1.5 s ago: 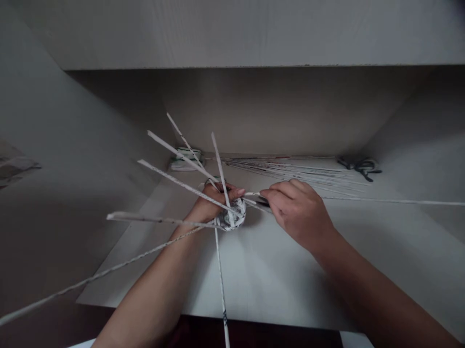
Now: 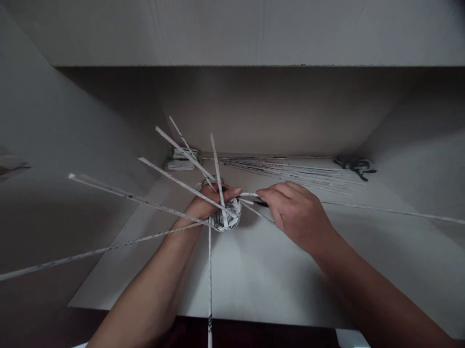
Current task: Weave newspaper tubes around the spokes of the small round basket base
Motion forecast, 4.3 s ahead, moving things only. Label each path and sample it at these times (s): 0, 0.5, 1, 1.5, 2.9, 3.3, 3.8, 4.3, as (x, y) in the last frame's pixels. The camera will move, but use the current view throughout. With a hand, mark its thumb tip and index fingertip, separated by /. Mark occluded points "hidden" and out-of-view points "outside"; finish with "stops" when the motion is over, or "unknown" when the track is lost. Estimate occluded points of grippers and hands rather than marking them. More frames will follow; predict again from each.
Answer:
small woven newspaper basket with spokes: (226, 214) (228, 215) (228, 219) (230, 221) (236, 221) (235, 220) (232, 217) (231, 218)
long rolled newspaper tube: (343, 205) (344, 204) (344, 206) (331, 209) (340, 219) (346, 228) (346, 228) (346, 222)
left hand: (242, 190)/(236, 197) (244, 192)/(238, 200) (246, 195)/(241, 200) (248, 201)/(242, 202) (247, 193)/(247, 201) (246, 194)/(245, 202) (244, 192)/(244, 198) (247, 199)/(246, 193)
right hand: (269, 198)/(259, 197) (267, 200)/(259, 201) (260, 202)/(257, 202) (255, 205)/(251, 202) (253, 207)/(255, 211) (249, 207)/(256, 213) (250, 204)/(256, 212) (257, 196)/(254, 194)

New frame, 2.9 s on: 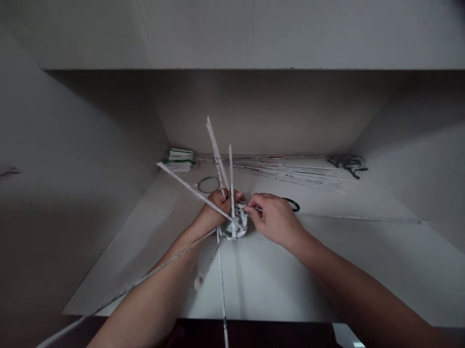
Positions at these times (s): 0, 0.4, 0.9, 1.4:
long rolled newspaper tube: (333, 217) (339, 225) (338, 226) (338, 220)
right hand: (249, 207)/(251, 211) (245, 208)/(252, 213) (246, 205)/(252, 212) (253, 196)/(250, 194)

